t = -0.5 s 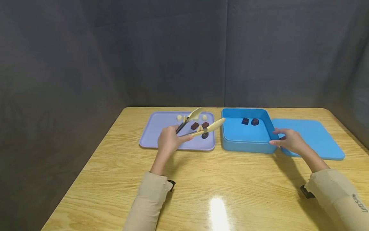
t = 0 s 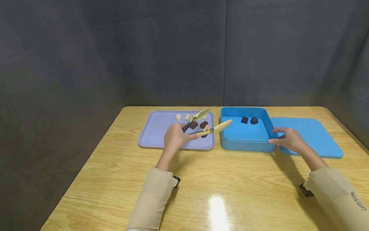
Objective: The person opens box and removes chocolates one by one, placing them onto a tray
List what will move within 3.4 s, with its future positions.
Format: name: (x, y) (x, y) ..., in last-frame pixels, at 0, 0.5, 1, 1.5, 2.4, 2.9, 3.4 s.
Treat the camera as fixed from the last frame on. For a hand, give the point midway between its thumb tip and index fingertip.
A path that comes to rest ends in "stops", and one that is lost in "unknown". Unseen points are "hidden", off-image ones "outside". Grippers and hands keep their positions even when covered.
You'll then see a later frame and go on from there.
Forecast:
yellow-tipped metal tongs: (204, 129) (213, 129) (221, 128) (226, 127) (232, 127) stops
left hand: (195, 133) (202, 132) (211, 130) (214, 130) (221, 129) (224, 129) (224, 128)

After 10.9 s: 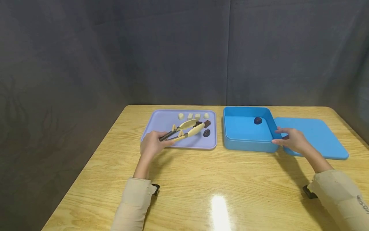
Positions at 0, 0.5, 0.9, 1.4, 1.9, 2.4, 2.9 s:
yellow-tipped metal tongs: (180, 133) (179, 138) (178, 139) (179, 139) (176, 136) (182, 132) (191, 130)
square dark chocolate: (198, 124) (197, 129) (195, 131) stops
left hand: (173, 137) (173, 140) (172, 142) (171, 141) (168, 138) (173, 133) (181, 129)

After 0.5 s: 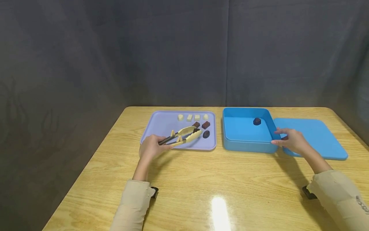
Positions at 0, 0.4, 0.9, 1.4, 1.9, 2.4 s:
yellow-tipped metal tongs: (179, 139) (178, 140) (178, 140) (175, 137) (182, 133) (190, 131)
left hand: (172, 141) (171, 143) (171, 142) (167, 139) (172, 134) (180, 130)

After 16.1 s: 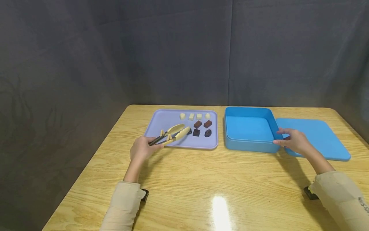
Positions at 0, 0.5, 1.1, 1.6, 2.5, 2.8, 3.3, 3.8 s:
yellow-tipped metal tongs: (168, 137) (168, 138) (167, 141) (166, 149) (166, 165) (167, 168) (167, 171) (167, 173)
left hand: (163, 140) (161, 140) (158, 143) (157, 149) (156, 161) (157, 163) (157, 165) (156, 175)

